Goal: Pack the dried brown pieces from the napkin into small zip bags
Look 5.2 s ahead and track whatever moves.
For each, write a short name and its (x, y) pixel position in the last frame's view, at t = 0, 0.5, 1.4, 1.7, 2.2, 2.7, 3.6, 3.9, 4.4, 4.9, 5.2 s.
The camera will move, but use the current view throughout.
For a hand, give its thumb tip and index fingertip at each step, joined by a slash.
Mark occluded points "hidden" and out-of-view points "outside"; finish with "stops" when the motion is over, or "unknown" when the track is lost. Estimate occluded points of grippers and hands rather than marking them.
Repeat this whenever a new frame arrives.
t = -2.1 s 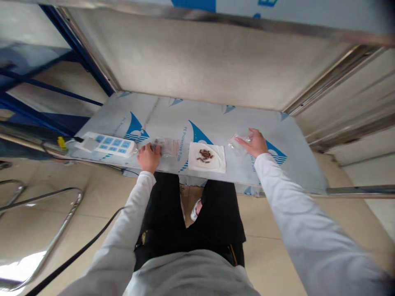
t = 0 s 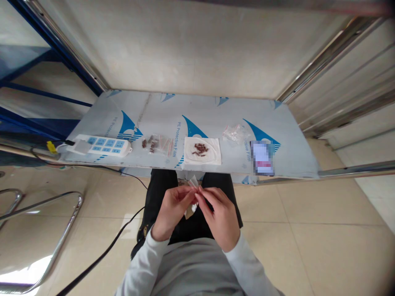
small clear zip bag: (194, 184) (197, 195) (205, 153) (203, 145) (202, 145) (202, 145) (229, 124) (229, 114) stops
small clear zip bag: hidden hidden hidden hidden hidden hidden hidden (156, 146) (172, 161) (187, 165) (190, 167)
left hand: (200, 190)/(202, 194) (200, 189)/(199, 195) (189, 151)/(183, 159) (159, 151)/(159, 157) (156, 155)/(156, 159) (160, 155)/(161, 159) (162, 145)/(158, 141) (159, 144)/(158, 142) (174, 159)/(170, 155) (188, 157)/(189, 159) (189, 167)/(189, 170)
right hand: (199, 197)/(195, 191) (204, 188)/(199, 192) (201, 161)/(204, 150) (206, 149)/(202, 140) (206, 143)/(200, 138) (202, 140)/(199, 140) (226, 135)/(236, 117) (224, 148)/(227, 139) (181, 159)/(178, 161) (188, 160)/(188, 162) (190, 167)/(190, 171)

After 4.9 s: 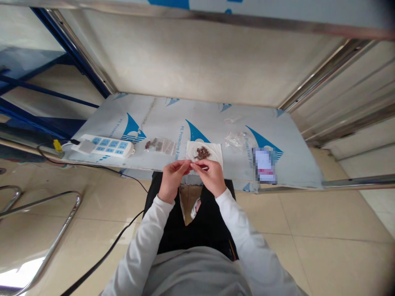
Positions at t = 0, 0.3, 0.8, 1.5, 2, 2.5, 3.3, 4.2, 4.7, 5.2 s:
small clear zip bag: (190, 169) (192, 171) (197, 175) (208, 157) (203, 148) (201, 150) (214, 146) hidden hidden hidden
small clear zip bag: hidden hidden hidden hidden hidden hidden hidden (161, 147) (187, 171) (187, 179)
left hand: (191, 161)/(191, 163) (192, 172)/(192, 174) (190, 170)/(191, 178) (185, 155)/(182, 163) (163, 160)/(162, 165) (166, 163)/(166, 167) (164, 154)/(163, 152) (161, 146)/(160, 147) (189, 168)/(190, 168) (192, 182)/(194, 184)
right hand: (191, 164)/(191, 166) (193, 172)/(192, 175) (193, 190)/(202, 161) (207, 163)/(207, 154) (210, 147)/(205, 146) (208, 148)/(203, 145) (216, 148)/(216, 142) (244, 171)/(245, 164) (187, 168)/(187, 164) (192, 181)/(190, 180)

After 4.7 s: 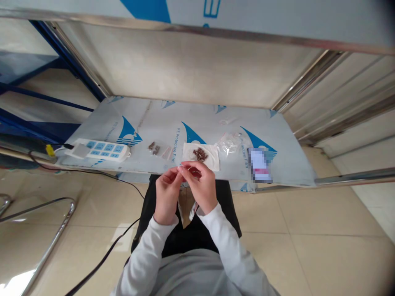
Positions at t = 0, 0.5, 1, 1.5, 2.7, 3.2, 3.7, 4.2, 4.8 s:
small clear zip bag: (182, 172) (183, 180) (190, 182) (199, 177) (210, 143) hidden hidden hidden hidden
small clear zip bag: hidden hidden hidden hidden (154, 153) (157, 151) (191, 176) (188, 181) (201, 186)
left hand: (184, 170)/(185, 170) (187, 183)/(189, 185) (188, 180)/(187, 184) (188, 175)/(187, 177) (161, 157)/(161, 155) (161, 150)/(162, 153) (189, 173)/(188, 172) (193, 183)/(194, 185) (195, 184)/(196, 188)
right hand: (182, 169)/(182, 165) (187, 182)/(186, 182) (194, 191)/(199, 168) (191, 186)/(190, 168) (206, 151)/(207, 140) (240, 133)/(251, 124) (196, 176)/(192, 170) (194, 186)/(190, 184) (198, 209)/(200, 167)

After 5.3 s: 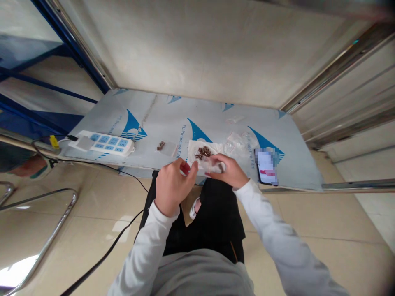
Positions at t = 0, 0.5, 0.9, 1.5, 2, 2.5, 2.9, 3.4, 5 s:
small clear zip bag: (212, 165) (205, 151) (213, 143) hidden hidden hidden hidden hidden hidden
small clear zip bag: (167, 148) (167, 148) (167, 148) (168, 148) (204, 184) (198, 185) (205, 190) (212, 192) (230, 143)
left hand: (194, 165)/(187, 174) (172, 174)/(171, 182) (168, 162)/(167, 164) (172, 151)/(172, 153) (212, 190)/(212, 190) (204, 194)/(204, 202) (202, 189)/(202, 199) (199, 185)/(191, 198) (165, 199)/(162, 210)
right hand: (207, 174)/(207, 160) (210, 152)/(204, 145) (214, 146)/(212, 138) (232, 164)/(232, 157) (209, 184)/(204, 184) (208, 191)/(205, 197) (205, 216)/(214, 167) (205, 197)/(206, 180) (234, 142)/(239, 137)

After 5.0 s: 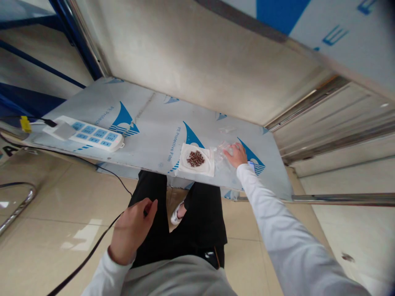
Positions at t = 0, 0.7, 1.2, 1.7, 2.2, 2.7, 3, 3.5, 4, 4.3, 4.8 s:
small clear zip bag: (227, 130) (227, 130) (227, 130) (227, 130) (227, 130) (227, 130) (227, 130) (227, 130) (227, 130) (223, 135) (170, 129)
bunch of empty clear zip bags: (226, 154) (212, 145) (197, 137) (176, 136) (158, 135) (154, 133) (155, 133) (152, 136) stops
few empty clear zip bags: hidden hidden (227, 156) (227, 156) (228, 153) (224, 145) (224, 151) (223, 145) (157, 140) (152, 142) hidden
left hand: (154, 202)/(149, 214) (166, 206)/(161, 218) (202, 148)/(191, 137) unknown

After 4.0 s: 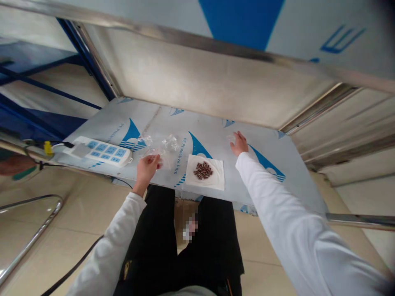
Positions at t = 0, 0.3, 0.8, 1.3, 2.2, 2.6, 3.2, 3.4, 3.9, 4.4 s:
small clear zip bag: (232, 138) (232, 143) (174, 142) hidden hidden hidden hidden hidden hidden hidden
small clear zip bag: hidden hidden hidden (151, 164) (198, 240) (198, 267) (210, 282) (233, 271) (220, 261) outside
left hand: (162, 155)/(160, 157) (157, 153)/(154, 143) (157, 148)/(156, 139) (150, 162)/(150, 154) (193, 229)/(194, 225) (190, 255)/(184, 255) (177, 257)/(172, 257) (176, 249)/(177, 241) (206, 278)/(200, 269) outside
right hand: (231, 142)/(232, 134) (230, 140)/(231, 139) (182, 144)/(178, 140) (191, 169)/(186, 161) (200, 245)/(205, 222) (195, 251)/(202, 257) (211, 258)/(209, 260) (233, 252)/(227, 251) (213, 287)/(210, 253) outside/(209, 289)

